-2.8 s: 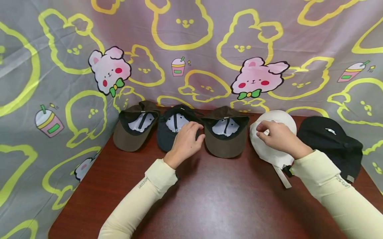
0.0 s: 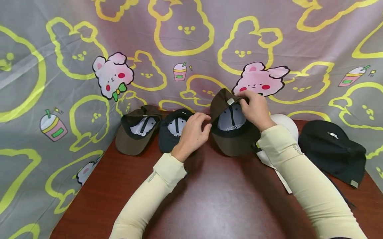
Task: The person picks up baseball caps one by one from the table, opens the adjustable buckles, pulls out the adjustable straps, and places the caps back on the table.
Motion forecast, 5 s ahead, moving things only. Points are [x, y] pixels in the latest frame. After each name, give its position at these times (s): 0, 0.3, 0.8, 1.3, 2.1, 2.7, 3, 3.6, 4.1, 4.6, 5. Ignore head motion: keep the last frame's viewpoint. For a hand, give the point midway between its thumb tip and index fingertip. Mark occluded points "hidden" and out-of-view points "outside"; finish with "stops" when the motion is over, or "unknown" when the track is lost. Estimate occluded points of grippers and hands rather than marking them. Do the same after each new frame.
brown baseball cap: [233, 124] [231, 127] [231, 132] [229, 134] [227, 136] [227, 141] stops
left hand: [210, 121] [219, 107] [225, 103] [226, 108] [224, 105] [226, 101] [227, 105] [228, 106] [229, 107] [229, 107] [225, 108]
right hand: [239, 96] [233, 97] [230, 98] [237, 96] [229, 106] [226, 108] [229, 109] [231, 108] [232, 111] stops

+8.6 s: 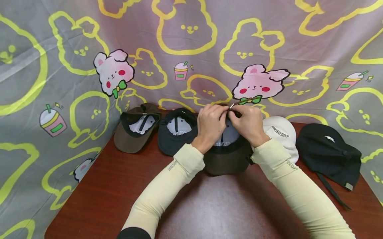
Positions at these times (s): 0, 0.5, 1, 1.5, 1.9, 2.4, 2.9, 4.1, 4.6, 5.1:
brown baseball cap: [226, 143] [227, 144] [227, 143] [227, 145] [227, 147] [229, 146] [229, 146] [233, 150] stops

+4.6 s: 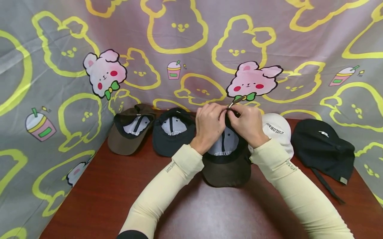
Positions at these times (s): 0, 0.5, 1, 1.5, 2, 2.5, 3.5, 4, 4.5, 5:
right hand: [229, 109] [228, 106] [228, 105] [229, 104] [228, 103] [227, 103] [228, 106] [232, 101] [229, 104] [228, 105]

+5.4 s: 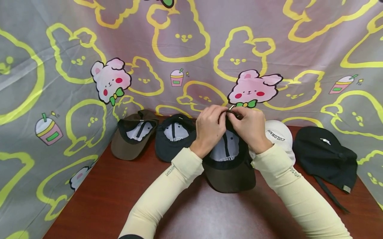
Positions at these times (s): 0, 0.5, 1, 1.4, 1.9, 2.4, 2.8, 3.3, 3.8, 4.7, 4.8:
brown baseball cap: [228, 154] [229, 154] [231, 151] [231, 152] [230, 149] [229, 151] [226, 141] [232, 141] [219, 104] [219, 141] [222, 141]
left hand: [226, 109] [227, 110] [227, 107] [228, 108] [228, 110] [227, 112] [214, 115] [189, 119] [179, 125] [178, 130] [178, 130]
right hand: [230, 111] [232, 110] [235, 108] [233, 108] [234, 108] [229, 110] [232, 104] [241, 94] [232, 115] [222, 160] [224, 159]

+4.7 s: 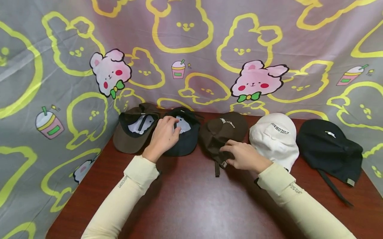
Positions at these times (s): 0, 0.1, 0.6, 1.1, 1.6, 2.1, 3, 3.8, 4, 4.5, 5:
navy baseball cap: [180, 132] [180, 132] [180, 132] [180, 132] [180, 132] [183, 130] [184, 130] [228, 114] [243, 115] [236, 121] [241, 133]
left hand: [180, 124] [180, 124] [178, 119] [177, 111] [180, 112] [178, 112] [174, 102] [188, 83] [200, 82] [221, 87] [232, 98]
right hand: [224, 155] [227, 153] [230, 148] [230, 148] [228, 149] [232, 149] [231, 135] [225, 120] [230, 112] [242, 101] [243, 98]

